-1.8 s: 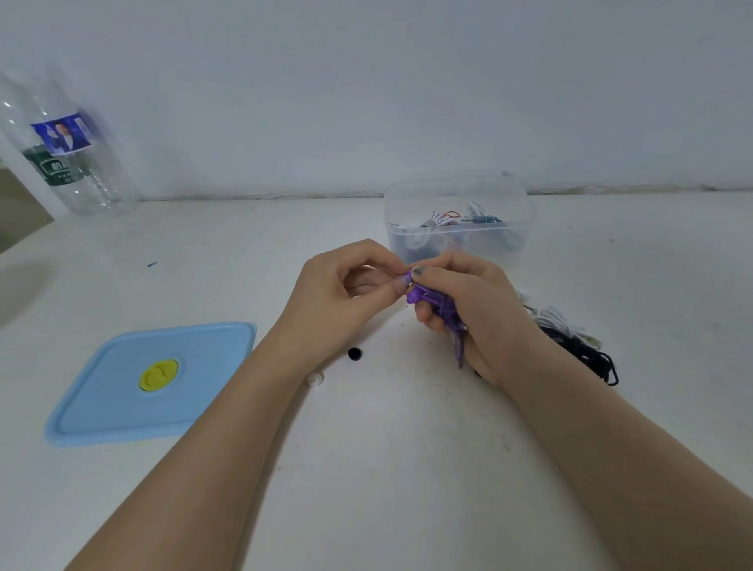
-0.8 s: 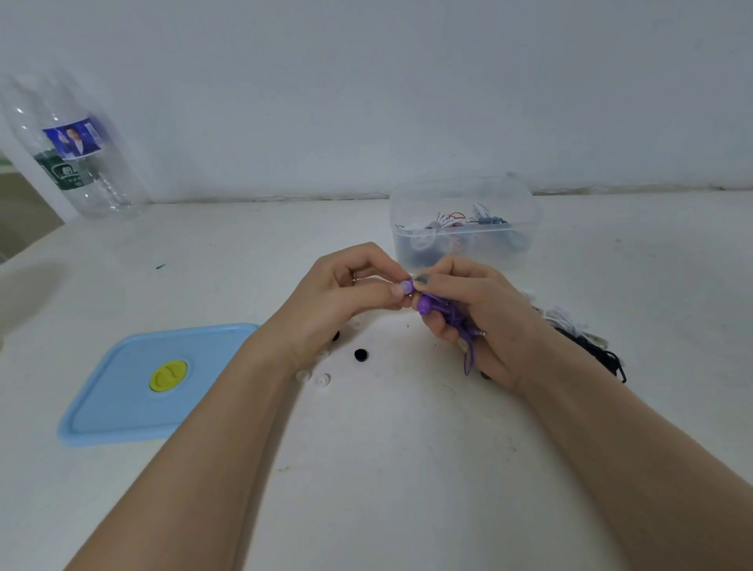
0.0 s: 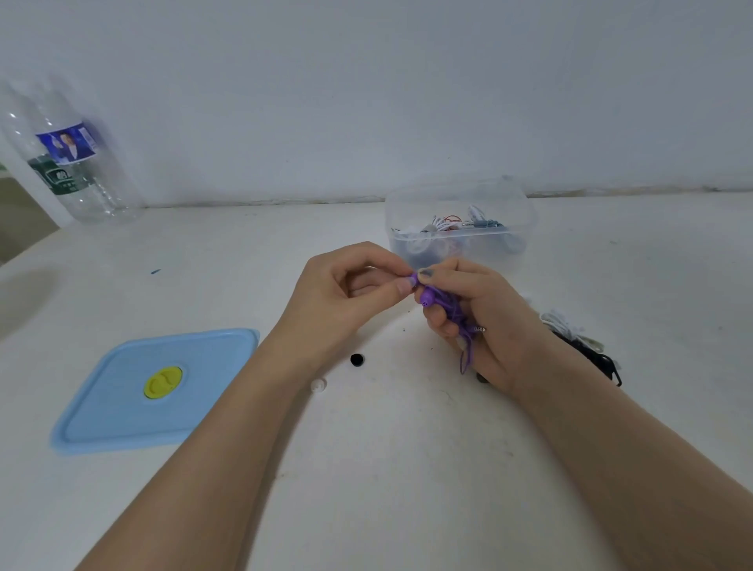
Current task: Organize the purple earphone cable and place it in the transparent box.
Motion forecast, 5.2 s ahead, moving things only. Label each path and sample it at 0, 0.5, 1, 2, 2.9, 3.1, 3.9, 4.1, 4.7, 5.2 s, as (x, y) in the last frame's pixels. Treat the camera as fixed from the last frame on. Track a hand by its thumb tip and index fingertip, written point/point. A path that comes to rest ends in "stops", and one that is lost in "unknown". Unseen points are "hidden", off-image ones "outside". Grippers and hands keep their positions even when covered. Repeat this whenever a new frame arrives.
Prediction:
purple earphones: (449, 311) (449, 311) (450, 308) (445, 313) (444, 308) (441, 309) (434, 316) (433, 317) (428, 314) (433, 311)
left hand: (405, 285)/(404, 281) (403, 281)/(399, 278) (402, 275)/(406, 276) (397, 278)/(395, 279) (387, 291)/(388, 280) (390, 289)/(387, 283) (383, 283)/(380, 293) (375, 268)/(379, 279) (355, 332)/(367, 315) (338, 297)/(348, 298)
right hand: (417, 275)/(426, 285) (418, 276)/(432, 287) (418, 269)/(426, 281) (410, 273)/(419, 289) (411, 277)/(394, 281) (407, 276)/(394, 284) (398, 283)/(397, 280) (397, 284)/(397, 283) (399, 285)/(396, 276) (406, 284)/(406, 258)

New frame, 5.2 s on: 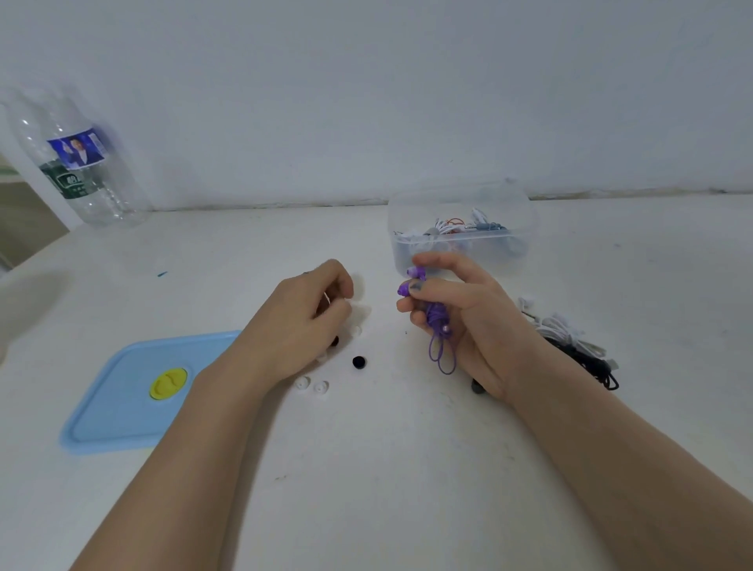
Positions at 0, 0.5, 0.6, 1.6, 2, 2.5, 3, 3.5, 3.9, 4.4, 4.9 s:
left hand: (341, 300)/(351, 301) (364, 300)/(367, 302) (372, 291)/(375, 288) (387, 300)/(386, 295) (391, 296)/(394, 292) (391, 299)/(396, 288) (392, 299)/(396, 288) (393, 294)/(391, 289) (395, 295)/(394, 286) (393, 297)/(394, 288) (395, 294)/(387, 292)
right hand: (409, 287)/(409, 261) (406, 295)/(400, 284) (408, 293)/(403, 281) (405, 288)/(412, 280) (405, 289)/(414, 283) (406, 290)/(413, 284) (409, 289)/(409, 290) (407, 289)/(405, 291) (406, 285)/(401, 287) (410, 284)/(410, 286) (408, 286)/(406, 290)

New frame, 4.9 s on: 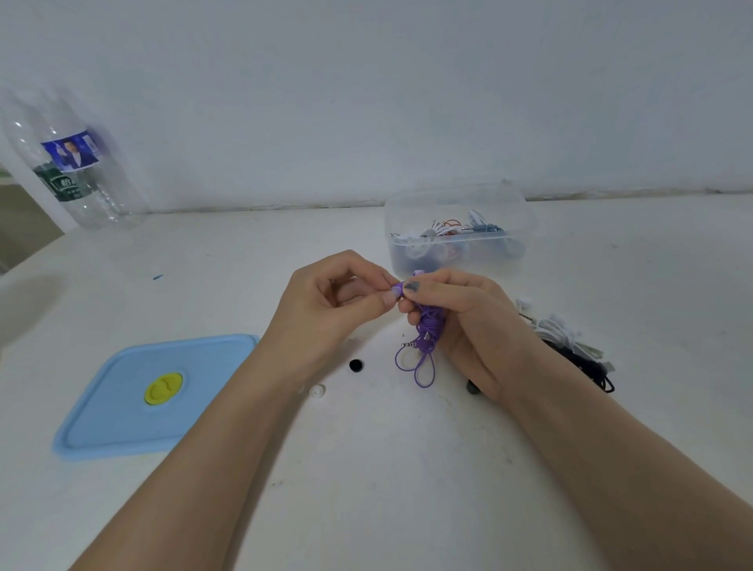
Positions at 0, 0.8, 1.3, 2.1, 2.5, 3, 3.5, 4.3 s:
purple earphones: (428, 325) (428, 327) (431, 325) (442, 326) stops
left hand: (392, 297)/(384, 295) (396, 295)/(386, 295) (388, 283)/(395, 285) (395, 278)/(407, 288) (393, 283)/(400, 287) (396, 286)/(395, 293) (391, 281)/(405, 284) (399, 287)/(407, 284)

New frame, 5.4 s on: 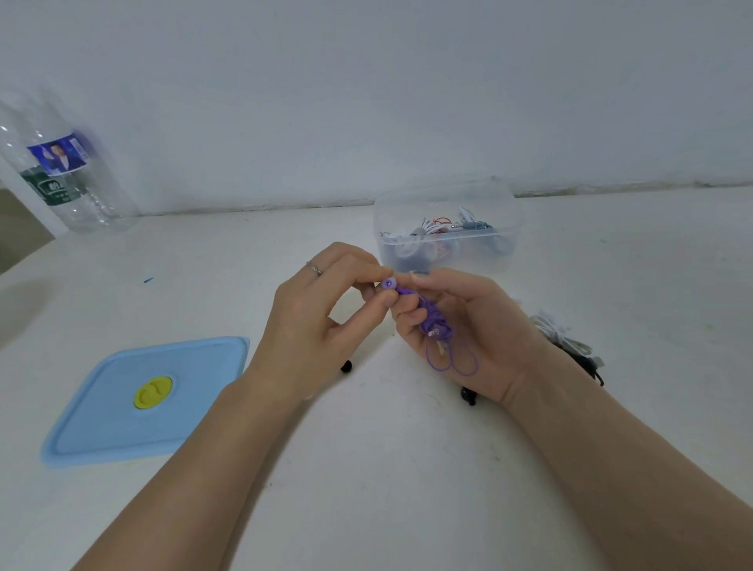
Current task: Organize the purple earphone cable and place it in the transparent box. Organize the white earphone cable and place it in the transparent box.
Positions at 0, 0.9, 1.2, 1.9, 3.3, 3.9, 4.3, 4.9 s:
purple earphones: (433, 320) (420, 328) (420, 323) (426, 306) (442, 220) stops
white earphones: (544, 325) (544, 325) (544, 325) (544, 325) (554, 329) (573, 273) (447, 295) (428, 321)
left hand: (378, 283)/(379, 283) (377, 282)/(373, 297) (376, 279)/(377, 287) (388, 268)/(390, 269) (514, 386)/(494, 350) (468, 310)/(477, 305) (396, 300)/(427, 299) (370, 293)/(385, 285)
right hand: (403, 282)/(382, 281) (393, 293)/(386, 291) (394, 286)/(391, 288) (405, 280)/(397, 264) (542, 334)/(532, 325) (539, 243)/(520, 239) (422, 252)/(427, 255) (389, 278)/(387, 293)

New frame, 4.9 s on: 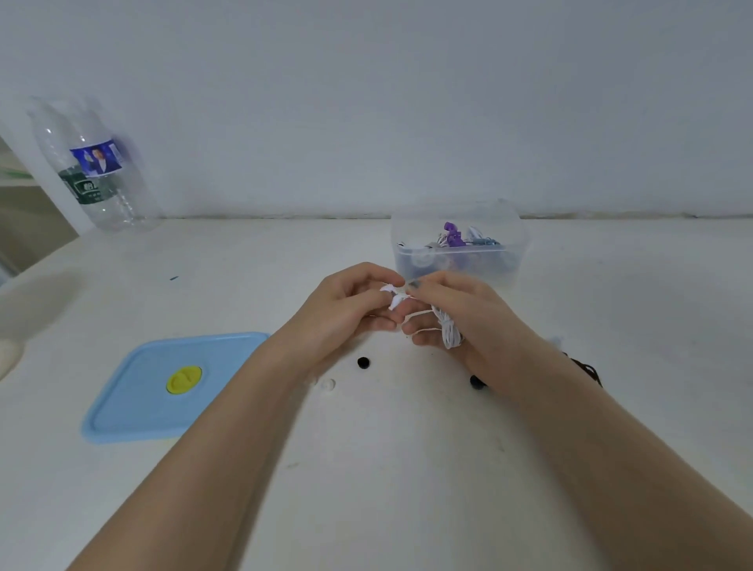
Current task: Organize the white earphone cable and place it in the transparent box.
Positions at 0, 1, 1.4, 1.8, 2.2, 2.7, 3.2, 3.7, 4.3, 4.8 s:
white earphones: (444, 321) (449, 324) (437, 326) (431, 329) (433, 325) (445, 325) (443, 327) (450, 324) stops
white ear tip: hidden hidden (375, 315) (383, 311) (385, 304) (386, 302) (389, 305) (393, 302) (396, 303) (402, 307)
left hand: (387, 297)/(401, 291) (351, 335)/(358, 333) (368, 314)/(371, 316) (374, 310)/(380, 310) (379, 309)/(383, 305) (384, 306)/(380, 300) (383, 309)/(388, 303) (385, 308)/(394, 299) (391, 310)/(395, 301) (401, 314)/(399, 304)
right hand: (407, 284)/(403, 298) (403, 297)/(395, 290) (398, 302)/(394, 289) (401, 304)/(386, 294) (407, 299)/(395, 291) (409, 293)/(400, 287) (407, 299)/(397, 296) (409, 298)/(398, 293) (408, 298)/(399, 288) (409, 294)/(407, 299)

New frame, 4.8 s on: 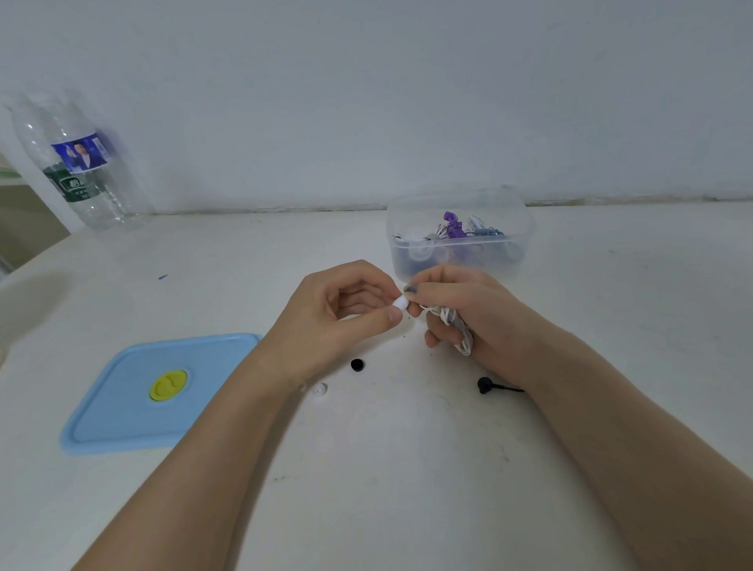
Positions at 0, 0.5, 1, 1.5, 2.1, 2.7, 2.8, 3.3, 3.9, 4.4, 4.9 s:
white earphones: (454, 324) (455, 322) (454, 321) (437, 327) (441, 327) (427, 333) (427, 332) (440, 327) (452, 321) (450, 318) (457, 261)
white ear tip: hidden hidden hidden hidden hidden (374, 312) (375, 311) (384, 306) (399, 306) (400, 300) hidden
left hand: (396, 313)/(394, 302) (399, 310)/(401, 300) (399, 305)/(400, 299) (322, 351)/(315, 351) (366, 320)/(361, 321) (378, 324)/(376, 316) (379, 322)/(377, 315) (382, 311)/(385, 304) (397, 312)/(405, 302) (398, 302)/(403, 298) (404, 243)/(405, 235)
right hand: (405, 291)/(403, 297) (410, 293)/(407, 296) (410, 287)/(406, 290) (405, 298)/(400, 298) (403, 292)/(399, 295) (396, 308)/(394, 308) (396, 306)/(394, 308) (400, 297)/(405, 299) (411, 297)/(409, 303) (408, 279)/(414, 299) (420, 226)/(417, 242)

